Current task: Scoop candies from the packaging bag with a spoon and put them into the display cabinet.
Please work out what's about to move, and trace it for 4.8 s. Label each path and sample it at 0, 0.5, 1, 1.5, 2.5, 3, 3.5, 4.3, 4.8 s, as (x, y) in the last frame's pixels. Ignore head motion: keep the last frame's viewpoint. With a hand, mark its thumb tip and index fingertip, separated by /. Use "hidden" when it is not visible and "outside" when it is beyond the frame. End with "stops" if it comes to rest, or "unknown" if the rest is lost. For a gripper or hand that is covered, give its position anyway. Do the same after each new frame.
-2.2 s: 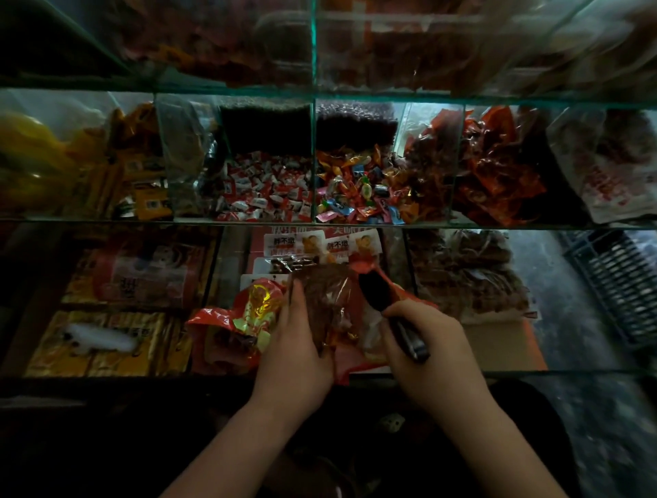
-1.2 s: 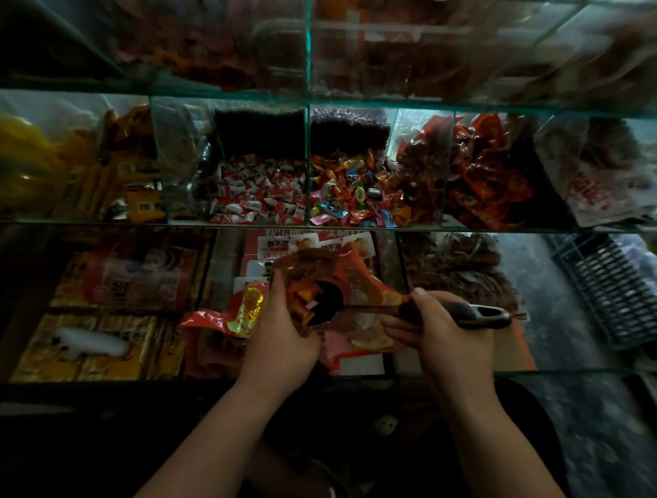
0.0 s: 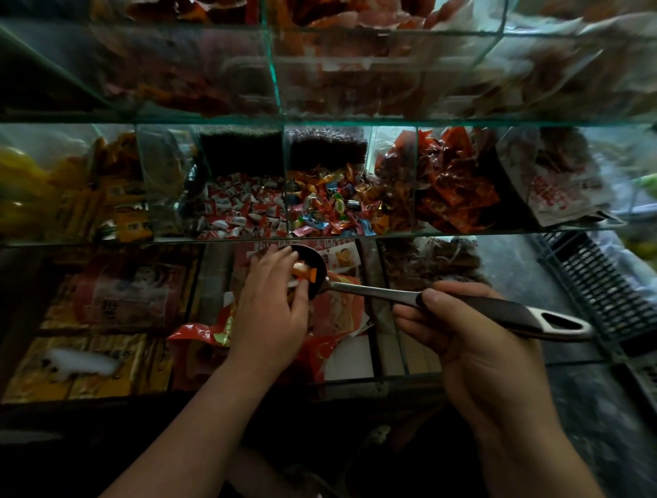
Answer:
metal spoon with black handle: (413, 299) (435, 241) (374, 241) (412, 318) (327, 311) (311, 317) (321, 333) (370, 307) (389, 304)
red candy bag with gold heart: (328, 323) (328, 323) (328, 323) (306, 315) (288, 306) (294, 306) (312, 309) (311, 302) (313, 307)
scoop of orange and white candies: (303, 273) (322, 206) hidden hidden hidden hidden hidden hidden hidden
scoop of green and red candies: hidden hidden hidden hidden hidden hidden hidden (278, 311) (292, 292)
left hand: (302, 276)/(293, 248) (335, 208)/(309, 170) (310, 250)/(290, 213) (313, 362)/(301, 333) (272, 327)/(252, 296) (306, 339)/(257, 291) (315, 354)/(263, 296) (310, 337)/(259, 279) (287, 306)/(257, 264)
right hand: (422, 296)/(432, 290) (467, 225)/(461, 230) (366, 260)/(367, 248) (400, 350)/(417, 398) (324, 313)/(317, 303) (309, 325)/(307, 315) (317, 334)/(318, 342) (406, 288)/(396, 296) (422, 291)/(420, 296)

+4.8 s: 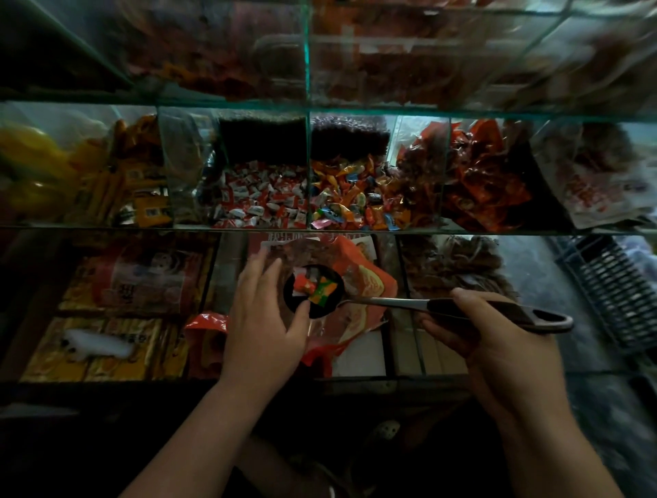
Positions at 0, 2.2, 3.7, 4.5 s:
metal spoon with black handle: (416, 305) (407, 340) (355, 323) (376, 330)
red candy bag with gold heart: (334, 303) (347, 295) (372, 303) (370, 305)
left hand: (307, 300)/(278, 256) (319, 325)/(291, 254) (326, 339)/(319, 268) (335, 336)/(327, 274)
right hand: (451, 293)/(450, 298) (407, 361)/(404, 345) (354, 345)/(344, 333) (372, 322)/(372, 315)

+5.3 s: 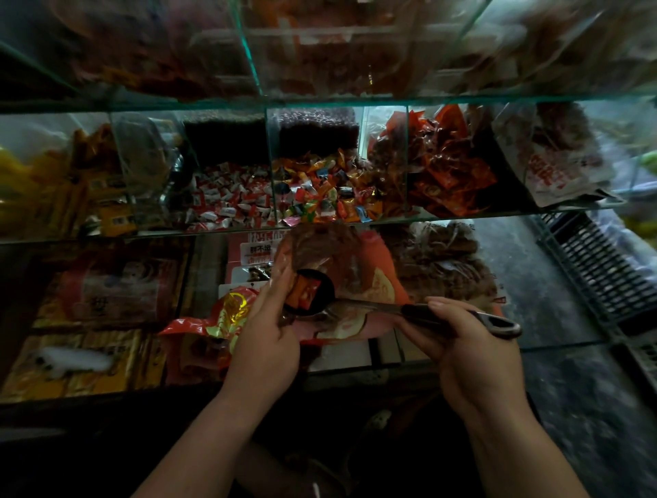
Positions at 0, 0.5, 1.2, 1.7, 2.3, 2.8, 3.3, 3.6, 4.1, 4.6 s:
metal spoon with black handle: (395, 309) (426, 310) (486, 294) (443, 220) (404, 212) (502, 325) (342, 369) (367, 359) (351, 331) (339, 338)
red candy bag with gold heart: (341, 287) (331, 286) (364, 296) (364, 296) (364, 296) (348, 298) (319, 315) (329, 314) (338, 307) (352, 311)
scoop of orange and yellow candies: (303, 293) (312, 291) (349, 256) (334, 185) hidden hidden hidden hidden hidden hidden
left hand: (286, 324)/(293, 258) (312, 301)/(291, 259) (337, 274)/(317, 243) (331, 196)/(288, 155) (345, 241)/(299, 190) (302, 305)/(292, 313) (264, 340)/(276, 333) (270, 337)/(282, 322) (278, 342)/(292, 321) (305, 336)/(320, 315)
right hand: (427, 305)/(428, 309) (466, 306)/(463, 310) (542, 294)/(551, 298) (487, 217)/(479, 220) (408, 235)/(409, 217) (482, 428)/(491, 396) (346, 393)/(336, 383) (366, 383)/(367, 366) (347, 358)/(339, 342) (339, 349)/(337, 330)

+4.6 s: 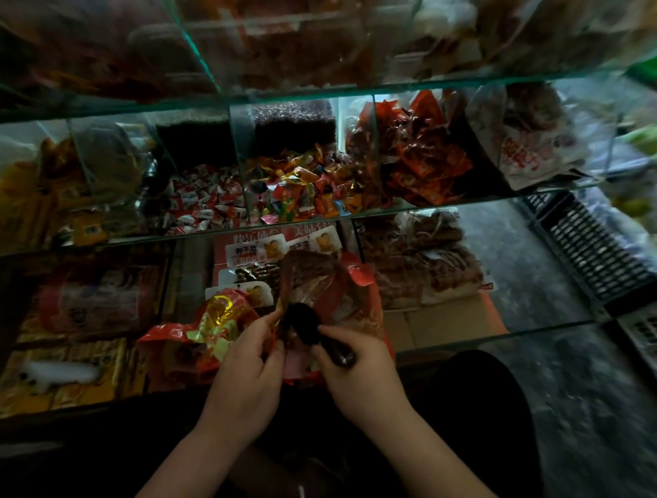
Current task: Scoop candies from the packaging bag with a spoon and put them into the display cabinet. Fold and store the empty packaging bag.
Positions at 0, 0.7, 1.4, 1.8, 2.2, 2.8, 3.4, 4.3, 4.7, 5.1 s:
metal spoon with black handle: (318, 335) (323, 335) (349, 315) (398, 305) (470, 274) (343, 184) (339, 190) stops
red candy bag with gold heart: (328, 306) (324, 308) (313, 294) (322, 292) (332, 298) (327, 298) (347, 292) (242, 230) (289, 302) (277, 320)
yellow wrapped candy: hidden hidden (276, 300) (284, 282) (292, 228) (283, 197) (276, 175) stops
left hand: (282, 335)/(294, 313) (280, 338)/(288, 314) (275, 324)/(286, 321) (281, 292)/(264, 266) (287, 250)/(276, 207) (318, 308)/(289, 271) (364, 362)/(296, 279) (149, 218)/(165, 187) (238, 304)/(238, 281) (229, 327)/(229, 300)
right hand: (317, 345)/(315, 326) (329, 331)/(325, 327) (370, 310)/(367, 309) (441, 301)/(437, 304) (539, 275)/(549, 278) (342, 198)/(338, 186) (374, 244)/(405, 249) (312, 241)/(376, 127) (339, 245)/(389, 221) (343, 288)/(340, 273)

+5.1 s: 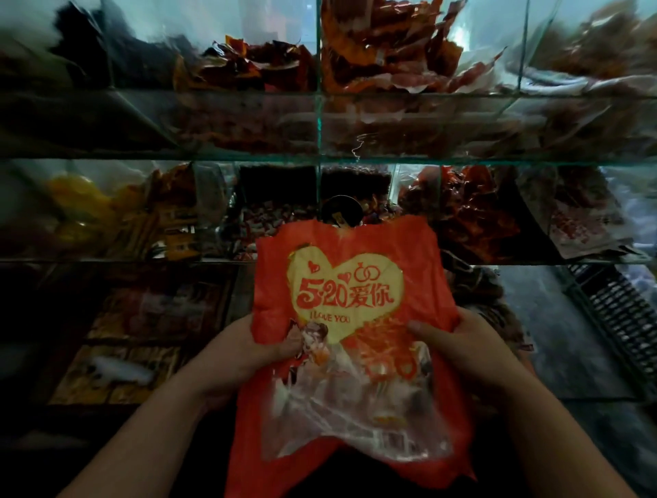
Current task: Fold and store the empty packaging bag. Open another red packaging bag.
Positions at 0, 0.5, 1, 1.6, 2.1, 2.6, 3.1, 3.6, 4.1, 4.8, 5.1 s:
red candy bag with gold heart: (349, 349) (338, 389) (345, 401) (358, 366) (364, 405) (380, 408) (384, 382) (499, 344) (456, 364) (475, 362) (475, 362)
crumpled red and gold candy bag: (248, 352) (248, 352) (248, 352) (248, 352) (248, 352) (248, 352) (248, 352) (248, 352) (248, 352) (277, 355) (265, 358)
left hand: (306, 349)/(304, 326) (238, 355)/(246, 349) (339, 402)/(353, 366) (335, 339)/(336, 331) (298, 366)/(314, 359) (347, 391)/(325, 303) (368, 392)/(351, 343) (475, 362)/(456, 326) (470, 365)/(461, 353) (289, 354)/(294, 346) (217, 372)/(211, 358)
right hand: (409, 328)/(404, 315) (435, 336)/(416, 334) (381, 301)/(387, 252) (374, 363)/(375, 340) (393, 379)/(395, 373) (394, 349)/(393, 299) (396, 360)/(420, 324) (517, 348)/(527, 326) (467, 367)/(486, 357) (304, 363)/(323, 349) (241, 380)/(270, 352)

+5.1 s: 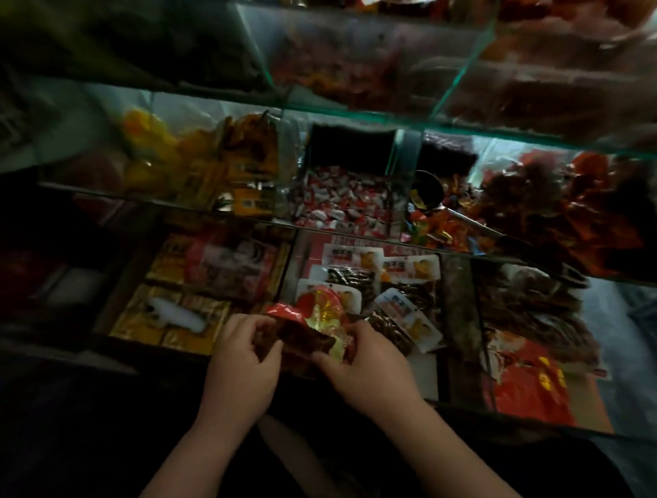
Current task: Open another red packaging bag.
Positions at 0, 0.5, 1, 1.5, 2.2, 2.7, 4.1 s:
crumpled red and gold candy bag: (311, 329) (365, 330) (396, 341) (407, 344) (410, 342) (405, 359) (441, 367)
left hand: (280, 341)/(278, 326) (330, 303)/(319, 319) (361, 334)/(353, 345) (361, 326)/(371, 325) (344, 317)/(346, 329) (371, 331)/(339, 336) (444, 283)/(422, 299)
right hand: (308, 355)/(334, 330) (413, 277)/(418, 294) (452, 341)/(477, 342) (492, 358)/(519, 392) (513, 318)/(516, 335) (486, 298)/(490, 310) (597, 247)/(629, 256)

